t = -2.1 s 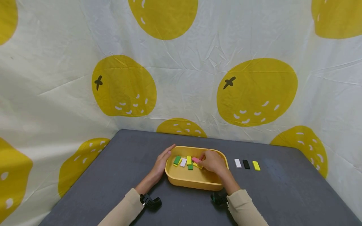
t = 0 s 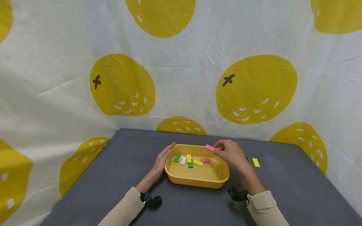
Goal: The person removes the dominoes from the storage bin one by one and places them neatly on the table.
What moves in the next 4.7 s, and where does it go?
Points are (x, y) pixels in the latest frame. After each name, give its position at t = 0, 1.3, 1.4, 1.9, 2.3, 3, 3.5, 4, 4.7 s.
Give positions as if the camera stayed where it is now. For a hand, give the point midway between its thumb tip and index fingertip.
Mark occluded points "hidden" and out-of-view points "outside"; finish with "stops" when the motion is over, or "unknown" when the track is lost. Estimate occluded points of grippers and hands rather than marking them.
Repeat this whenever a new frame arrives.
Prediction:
pink domino: (210, 148) (244, 149) (246, 150) (260, 155) (268, 162) (266, 164) stops
right hand: (218, 151) (253, 153) (254, 154) (270, 158) (278, 165) (274, 171) (274, 171) (275, 170) (263, 154)

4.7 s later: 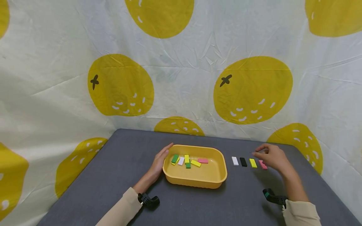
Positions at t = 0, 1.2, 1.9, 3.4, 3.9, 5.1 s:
yellow domino: (187, 159) (187, 159) (187, 159) (187, 157) (188, 161) (199, 154)
right hand: (260, 154) (210, 151) (196, 156) (194, 164) (194, 165) (206, 157)

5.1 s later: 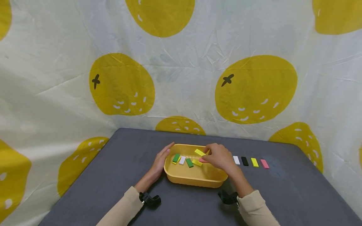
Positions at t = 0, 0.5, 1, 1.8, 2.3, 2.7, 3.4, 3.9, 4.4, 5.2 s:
yellow domino: (200, 153) (215, 151) (233, 153) (244, 172) (240, 174) stops
right hand: (207, 156) (222, 156) (241, 158) (254, 177) (249, 182) (246, 178) (245, 179) (245, 179) (245, 177) (235, 168)

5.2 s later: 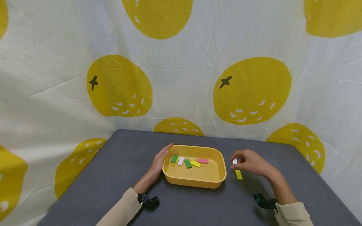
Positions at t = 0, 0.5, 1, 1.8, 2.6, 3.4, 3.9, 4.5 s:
green domino: (188, 164) (188, 164) (188, 164) (188, 164) (188, 162) (188, 163) (189, 162) (192, 154)
right hand: (234, 166) (221, 162) (203, 159) (198, 165) (194, 169) (195, 167) (196, 164) (199, 157)

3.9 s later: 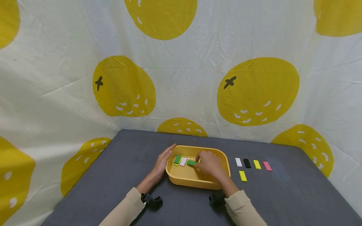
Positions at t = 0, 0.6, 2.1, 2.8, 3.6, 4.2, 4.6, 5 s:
green domino: (192, 163) (195, 155) (247, 162) (253, 178) stops
right hand: (199, 165) (202, 158) (256, 167) (264, 183) (257, 179) (258, 179) (255, 174) (245, 167)

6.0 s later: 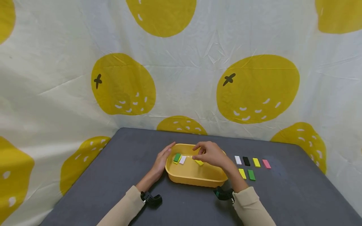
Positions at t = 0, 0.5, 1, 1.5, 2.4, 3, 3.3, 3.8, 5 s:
white domino: (183, 160) (183, 160) (183, 159) (183, 159) (188, 154) (199, 153) (209, 153) (230, 156) (263, 170)
right hand: (196, 156) (188, 157) (188, 161) (188, 162) (193, 156) (204, 155) (215, 156) (235, 160) (270, 171)

